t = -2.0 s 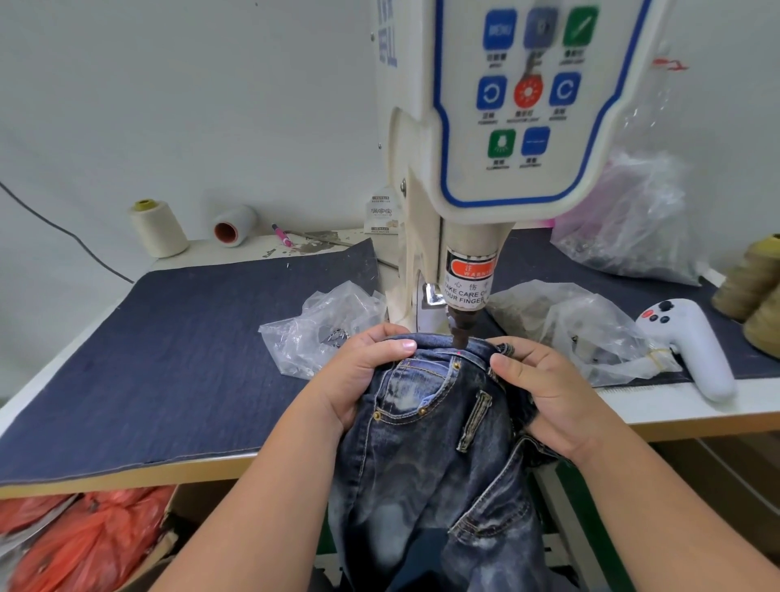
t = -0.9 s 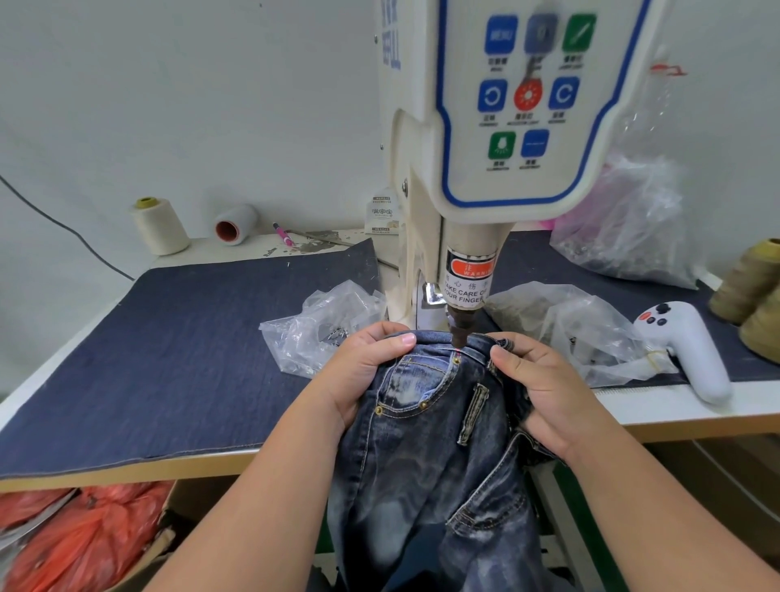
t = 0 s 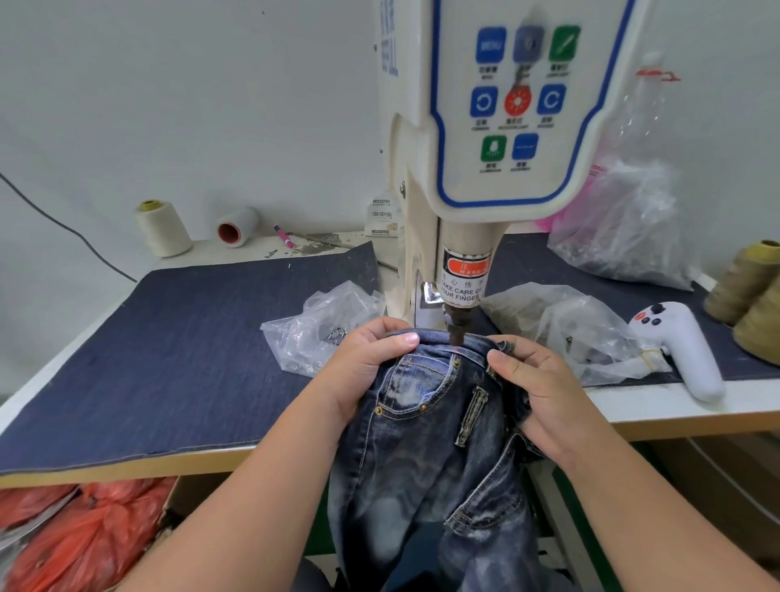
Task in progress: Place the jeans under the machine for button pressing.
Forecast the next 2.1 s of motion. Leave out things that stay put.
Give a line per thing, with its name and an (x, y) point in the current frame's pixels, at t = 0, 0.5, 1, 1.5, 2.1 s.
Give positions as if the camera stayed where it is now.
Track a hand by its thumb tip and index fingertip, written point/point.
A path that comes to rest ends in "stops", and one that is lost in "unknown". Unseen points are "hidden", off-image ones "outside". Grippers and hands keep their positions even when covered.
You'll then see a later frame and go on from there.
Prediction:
blue denim jeans: (433, 458) (426, 521) (417, 504) (392, 493) (344, 464)
left hand: (426, 348)/(417, 339) (423, 437)/(414, 408) (388, 519)/(336, 386) (326, 439)/(315, 402) (242, 368)/(312, 347)
right hand: (486, 359)/(474, 345) (475, 528)/(420, 463) (441, 464)/(379, 397) (413, 391)/(413, 354) outside/(424, 490)

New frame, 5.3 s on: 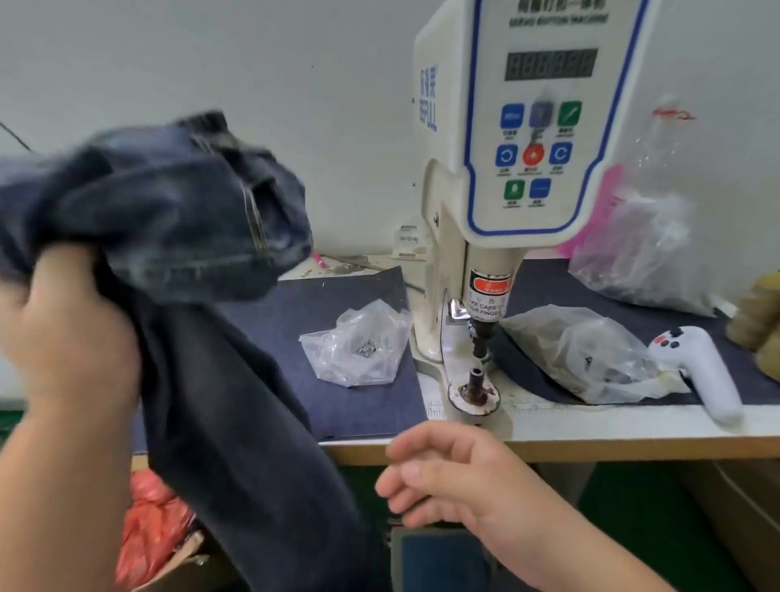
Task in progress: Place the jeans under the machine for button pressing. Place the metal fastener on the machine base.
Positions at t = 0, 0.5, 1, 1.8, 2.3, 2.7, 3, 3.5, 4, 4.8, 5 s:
blue denim jeans: hidden (291, 383) (280, 355) stops
small silver metal fastener: hidden hidden hidden hidden (381, 346) (418, 350) (454, 354) (465, 355) (477, 370) stops
clear plastic bag of brass rivets: (586, 353) (586, 353) (586, 353) (586, 353) (586, 353) (586, 353) (586, 353) (586, 353) (586, 353) (575, 341) (575, 342)
right hand: (392, 477)/(387, 465) (559, 431)/(547, 421) (570, 371)/(561, 374) (572, 374)/(565, 377) (573, 374)/(566, 377) (572, 373)/(566, 377) (572, 372)/(565, 376) (573, 373)/(566, 377) (573, 371)/(567, 377) (606, 373)/(588, 371) (614, 371)/(610, 376)

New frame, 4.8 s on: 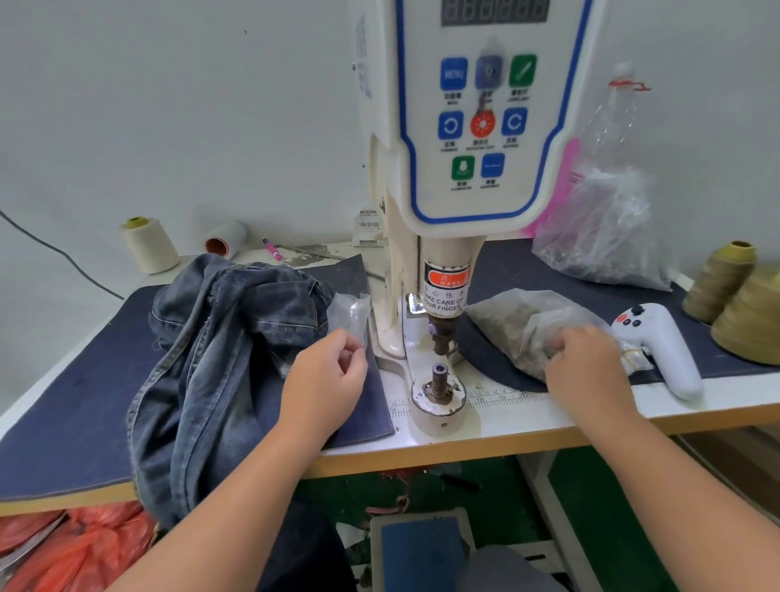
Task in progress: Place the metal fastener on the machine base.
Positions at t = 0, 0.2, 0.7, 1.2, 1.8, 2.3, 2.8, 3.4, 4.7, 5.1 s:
left hand: (358, 350)/(361, 360) (360, 351)/(360, 361) (343, 347)/(348, 356) (335, 349)/(340, 359) (336, 348)/(341, 358) stops
right hand: (571, 357)/(553, 356) (579, 355)/(575, 360) (558, 347)/(566, 370) (568, 360)/(537, 358) (552, 347)/(548, 346) (548, 352)/(540, 354) (555, 345)/(530, 343) (548, 349)/(539, 352) (442, 363)/(440, 367) (444, 366)/(435, 366)

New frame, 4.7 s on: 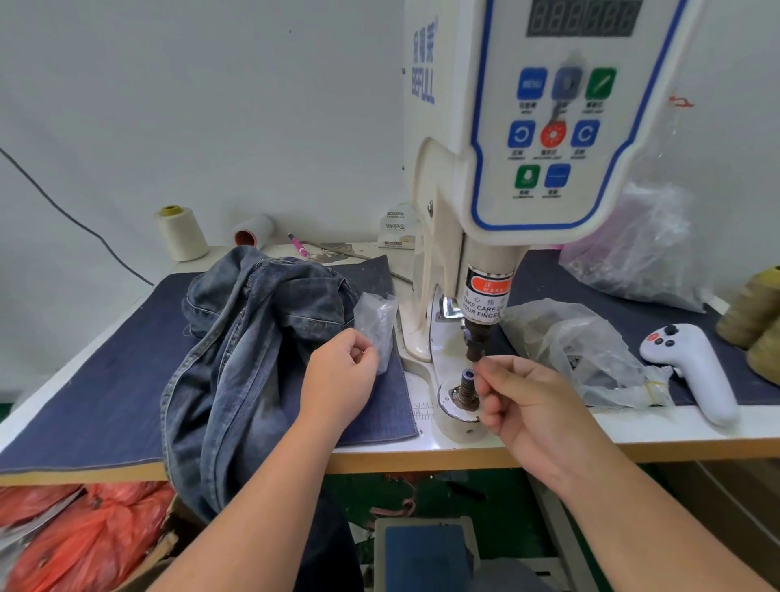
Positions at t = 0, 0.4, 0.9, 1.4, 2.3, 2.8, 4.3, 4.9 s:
blue denim jeans: (246, 363) (246, 363) (246, 363) (246, 363) (246, 363) (246, 363) (235, 365) (263, 379)
small metal rivet cap: (477, 363) (474, 363) (478, 362) (483, 376) (476, 376) (468, 391) (473, 361) hidden
left hand: (368, 349)/(371, 359) (368, 348)/(371, 359) (368, 348)/(372, 359) (368, 348)/(372, 359) (369, 349)/(374, 359) (466, 401)/(480, 390) (308, 298)/(302, 276) (281, 299)/(256, 286)
right hand: (475, 369)/(472, 373) (476, 372)/(467, 372) (473, 368)/(469, 374) (483, 380)/(482, 384) (474, 383)/(465, 387) (468, 397)/(464, 406) (475, 375)/(462, 363) (485, 413)/(477, 401)

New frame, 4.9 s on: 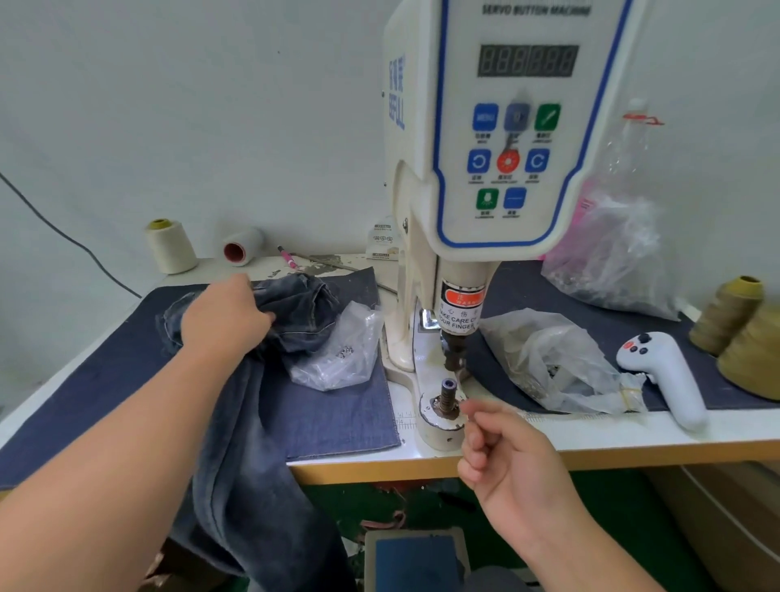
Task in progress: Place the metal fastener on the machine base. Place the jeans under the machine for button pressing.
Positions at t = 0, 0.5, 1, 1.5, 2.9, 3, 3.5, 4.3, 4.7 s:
blue denim jeans: (250, 391) (212, 355) (300, 373) (414, 447) (418, 540) (423, 521) (437, 479) stops
left hand: (267, 311)/(243, 298) (207, 304)/(165, 283) (322, 427)/(250, 404) outside/(439, 531) (439, 430)/(402, 457) (431, 406)/(413, 436) (430, 373)/(416, 390) (428, 380)/(423, 400) (428, 379)/(426, 400)
right hand: (465, 421)/(456, 409) (439, 433)/(432, 431) (362, 386)/(344, 332) (494, 384)/(478, 374) (481, 477)/(501, 489) (480, 424)/(495, 441) (475, 378)/(476, 394) (480, 388)/(479, 404) (480, 389)/(479, 403)

